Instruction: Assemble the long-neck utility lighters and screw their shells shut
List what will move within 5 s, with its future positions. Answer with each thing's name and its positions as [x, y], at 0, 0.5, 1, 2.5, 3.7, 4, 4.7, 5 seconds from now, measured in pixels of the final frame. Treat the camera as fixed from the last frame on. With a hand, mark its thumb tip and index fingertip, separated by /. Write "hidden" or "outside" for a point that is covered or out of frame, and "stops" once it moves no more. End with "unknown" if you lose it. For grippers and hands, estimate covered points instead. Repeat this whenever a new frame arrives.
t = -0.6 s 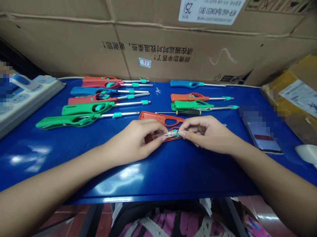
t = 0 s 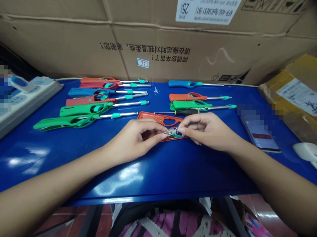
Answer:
left hand: [167, 137]/[170, 135] [168, 137]/[171, 134] [168, 136]/[171, 134] [168, 137]/[171, 135] [168, 135]/[171, 134] [168, 136]/[171, 135] [160, 135]/[163, 137] [161, 135]/[163, 136]
right hand: [178, 131]/[179, 133] [178, 133]/[179, 133] [177, 134]/[179, 134] [178, 135]/[179, 135] [177, 133]/[179, 134] [176, 133]/[179, 136] [183, 133]/[176, 129] [188, 132]/[183, 132]

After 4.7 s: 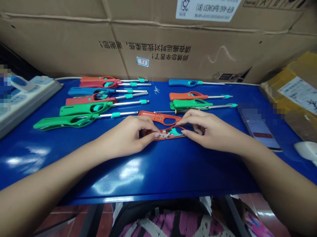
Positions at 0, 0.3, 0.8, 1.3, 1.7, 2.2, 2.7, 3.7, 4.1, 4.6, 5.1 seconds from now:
orange long-neck lighter body: [168, 135] [169, 134] [169, 134] [169, 134] [169, 135] [171, 137] [176, 138] [174, 141] stops
orange lighter shell half: [160, 118] [160, 118] [160, 118] [160, 118] [160, 118] [160, 118] [160, 118] [161, 117] [164, 121] [170, 121] [171, 131]
left hand: [160, 134]/[164, 136] [161, 135]/[163, 135] [163, 133]/[163, 134] [161, 135]/[165, 134] [157, 138]/[161, 137] [154, 141]/[156, 140] [164, 143]/[172, 139] [144, 120]/[145, 119] [147, 122]/[150, 122] [155, 125]/[160, 117] [160, 141]/[162, 129]
right hand: [184, 132]/[176, 128] [188, 131]/[183, 132] [187, 132]/[185, 134] [187, 131]/[185, 134] [188, 132]/[187, 134] [190, 133]/[190, 137] [193, 136]/[189, 138] [189, 123]/[174, 123] [183, 128]/[179, 127] [186, 119]/[188, 120] [189, 128]/[182, 123]

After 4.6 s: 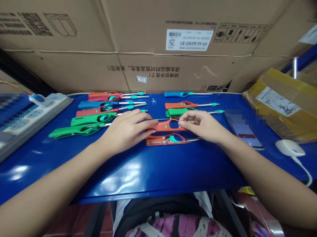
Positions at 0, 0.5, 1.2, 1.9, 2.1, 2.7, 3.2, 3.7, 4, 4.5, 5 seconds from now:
orange long-neck lighter body: [167, 140] [167, 140] [167, 140] [168, 138] [168, 137] [167, 137] [166, 137] [167, 133] [166, 131] [167, 132] [165, 129]
orange lighter shell half: [165, 126] [166, 135] [165, 137] [165, 133] [165, 135] [165, 136] [165, 136] [167, 132] [166, 130] stops
left hand: [153, 130]/[157, 123] [157, 144]/[159, 133] [155, 145]/[154, 142] [156, 141]/[157, 135] [158, 142]/[159, 135] [156, 143]/[158, 137] [156, 144]/[158, 136] [157, 138]/[155, 132] [157, 135]/[152, 136] [158, 136]/[155, 136] [161, 126]/[164, 128]
right hand: [177, 124]/[181, 125] [181, 131]/[175, 128] [192, 136]/[190, 139] [187, 136]/[184, 131] [186, 138]/[186, 135] [187, 137]/[187, 137] [185, 137]/[186, 138] [184, 134]/[185, 132] [182, 132]/[187, 133] [179, 133]/[182, 132] [176, 134]/[169, 125]

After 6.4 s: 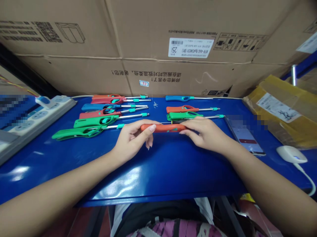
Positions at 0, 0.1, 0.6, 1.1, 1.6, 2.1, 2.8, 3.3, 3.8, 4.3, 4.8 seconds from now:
orange long-neck lighter body: [166, 128] [165, 129] [156, 123] [155, 122] [161, 129] [160, 131] [165, 131] [169, 141] [171, 142] stops
orange lighter shell half: [163, 128] [163, 128] [153, 123] [152, 122] [157, 129] [157, 130] hidden hidden hidden hidden hidden
left hand: [156, 126]/[161, 126] [161, 129]/[161, 127] [156, 123]/[152, 127] [155, 122]/[149, 128] [159, 127]/[156, 131] [159, 128]/[154, 135] [162, 136]/[159, 127] [160, 145]/[163, 136] [161, 148]/[160, 141] [162, 148]/[165, 142] [162, 148]/[165, 141]
right hand: [181, 132]/[178, 131] [179, 134]/[177, 134] [189, 128]/[186, 121] [193, 122]/[190, 120] [179, 135]/[176, 132] [180, 135]/[178, 134] [184, 130]/[181, 128] [184, 126]/[177, 120] [183, 127]/[183, 124] [175, 124]/[179, 123] [174, 123]/[177, 121]

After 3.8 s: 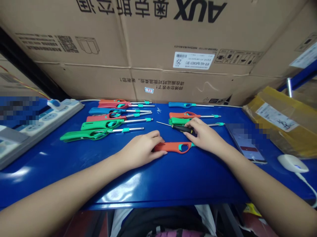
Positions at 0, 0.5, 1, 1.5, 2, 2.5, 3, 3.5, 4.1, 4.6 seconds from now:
orange long-neck lighter body: [174, 147] [176, 147] [177, 147] [179, 148] stops
black and yellow screwdriver: [182, 128] [177, 125] [176, 125] [186, 120] [189, 119] [189, 121] [190, 121] [188, 121] [190, 122] [187, 123]
small silver screw: hidden hidden [157, 112] [164, 133] [164, 138] [163, 139] [161, 131] [160, 128] [160, 129] [156, 126]
left hand: [164, 152]/[163, 146] [166, 152]/[169, 146] [166, 152]/[169, 146] [169, 154]/[170, 147] [166, 143]/[165, 135] [165, 141]/[165, 142] [158, 131]/[161, 130] [157, 131]/[160, 129] [157, 130]/[160, 129] [155, 127]/[155, 126]
right hand: [186, 133]/[185, 129] [179, 129]/[182, 129] [177, 128]/[180, 127] [192, 112]/[192, 114] [201, 104]/[197, 113] [199, 109]/[196, 117] [187, 118]/[195, 117] [187, 118]/[195, 116] [186, 118]/[196, 119] [187, 121]/[192, 118]

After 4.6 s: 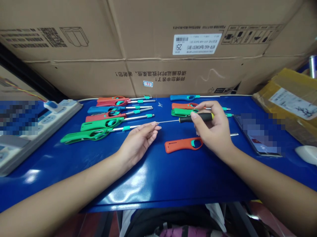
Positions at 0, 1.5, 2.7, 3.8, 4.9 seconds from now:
black and yellow screwdriver: [192, 118] [201, 109] [196, 119] [188, 125] hidden
small silver screw: [158, 122] [166, 135] [166, 146] [164, 149] hidden
left hand: [157, 124]/[157, 123] [169, 139]/[173, 136] [172, 157]/[175, 139] [170, 154]/[175, 144] [171, 154]/[175, 145]
right hand: [191, 115]/[197, 111] [209, 95]/[207, 99] [198, 116]/[196, 112] [185, 129]/[184, 118] unknown

